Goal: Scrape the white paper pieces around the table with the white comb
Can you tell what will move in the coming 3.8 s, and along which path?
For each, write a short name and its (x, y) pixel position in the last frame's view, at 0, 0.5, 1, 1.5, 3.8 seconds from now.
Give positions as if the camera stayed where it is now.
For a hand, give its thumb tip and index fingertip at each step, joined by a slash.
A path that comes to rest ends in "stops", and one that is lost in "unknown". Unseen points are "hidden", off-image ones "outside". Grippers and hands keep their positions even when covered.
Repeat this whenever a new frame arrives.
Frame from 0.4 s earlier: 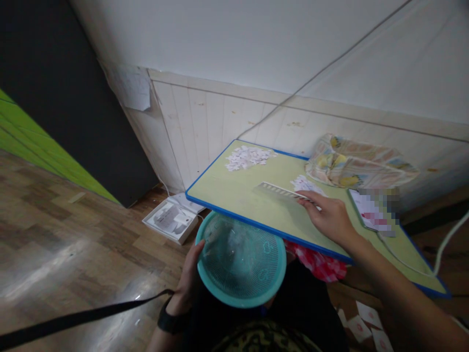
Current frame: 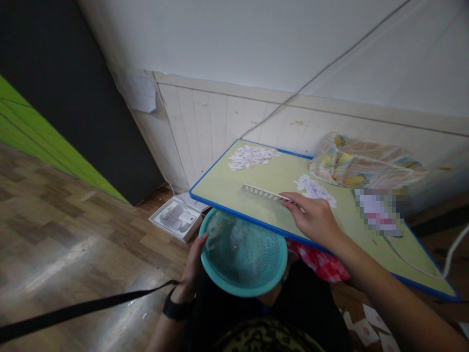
white slotted comb: (270, 198) (279, 206) (277, 221) (280, 218) (271, 166)
teal plastic basket: (243, 248) (246, 251) (245, 249) (244, 247) (258, 285)
right hand: (285, 203)/(274, 201) (299, 211)/(287, 208) (302, 224)/(288, 222) (297, 220)/(288, 216) (281, 166)/(278, 157)

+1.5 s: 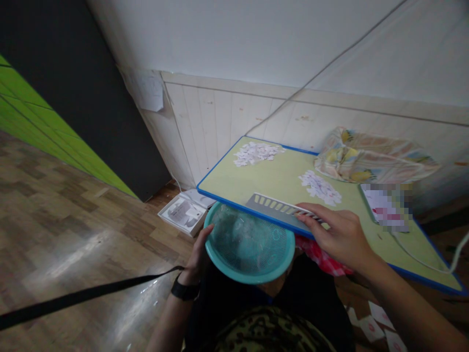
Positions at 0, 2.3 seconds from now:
white slotted comb: (284, 211) (276, 162)
teal plastic basket: (249, 239) (263, 274)
left hand: (214, 223)/(219, 229) (227, 239)/(238, 242)
right hand: (300, 212)/(291, 209) (285, 162)/(282, 153)

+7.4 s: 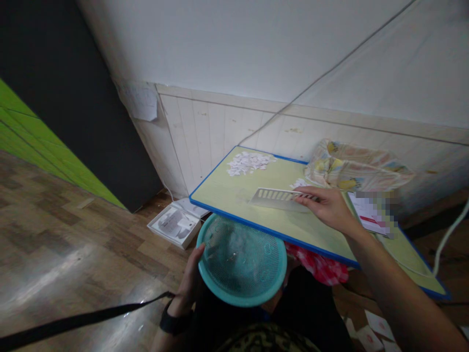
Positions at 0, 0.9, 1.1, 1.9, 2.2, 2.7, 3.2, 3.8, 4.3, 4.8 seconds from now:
white slotted comb: (283, 199) (274, 213) (273, 218) (276, 204) (271, 199) (272, 198) (268, 193) (267, 199) (265, 200) (262, 200)
right hand: (295, 196)/(289, 192) (293, 217)/(284, 213) (290, 221)/(280, 218) (289, 204)/(283, 198) (285, 199)/(279, 194) (285, 198)/(278, 193) (280, 195)/(274, 191) (281, 200)/(274, 197) (277, 202)/(270, 198) (277, 201)/(269, 197)

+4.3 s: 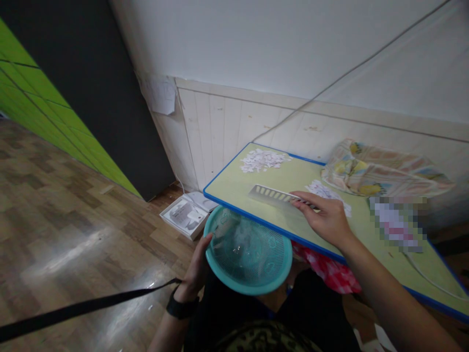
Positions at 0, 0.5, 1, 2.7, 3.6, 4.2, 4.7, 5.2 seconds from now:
white slotted comb: (281, 199) (277, 199) (275, 206) (289, 194) (294, 189) (298, 192) (295, 197) (281, 195)
teal plastic basket: (248, 246) (248, 247) (249, 247) hidden hidden hidden (255, 256) (250, 246)
right hand: (294, 202)/(286, 198) (293, 201)/(285, 197) (291, 208)/(282, 204) (302, 196)/(296, 191) (308, 192)/(303, 187) (312, 193)/(309, 186) (309, 200)/(305, 194) (295, 197)/(288, 193)

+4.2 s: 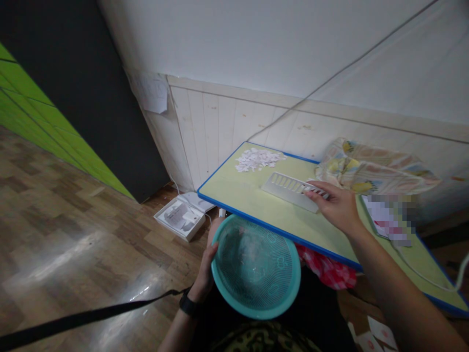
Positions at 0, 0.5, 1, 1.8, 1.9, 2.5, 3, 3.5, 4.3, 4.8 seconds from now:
white slotted comb: (293, 191) (290, 196) (276, 194) (280, 206) (281, 200) (285, 201) (272, 213) (275, 183) (280, 195) (279, 184)
teal plastic basket: hidden (251, 256) (245, 246) (248, 244) (248, 244) (248, 244) (246, 244) (249, 247) stops
right hand: (307, 191)/(303, 185) (304, 198)/(300, 192) (290, 196)/(283, 192) (298, 209)/(289, 204) (296, 204)/(288, 199) (299, 204)/(291, 199) (291, 216)/(280, 212) (288, 186)/(282, 182) (295, 197)/(288, 193) (292, 186)/(286, 181)

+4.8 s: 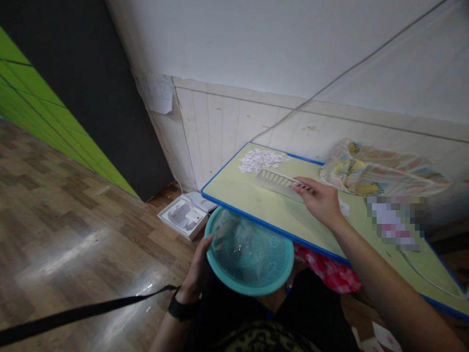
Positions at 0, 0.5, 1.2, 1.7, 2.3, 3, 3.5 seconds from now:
white slotted comb: (282, 185) (286, 199) (275, 200) (273, 209) (276, 207) (268, 185) (278, 196)
right hand: (295, 187)/(290, 183) (300, 201)/(294, 197) (291, 201)/(283, 197) (292, 211)/(283, 208) (295, 208)/(289, 204) (282, 186)/(275, 183) (293, 196)/(286, 192)

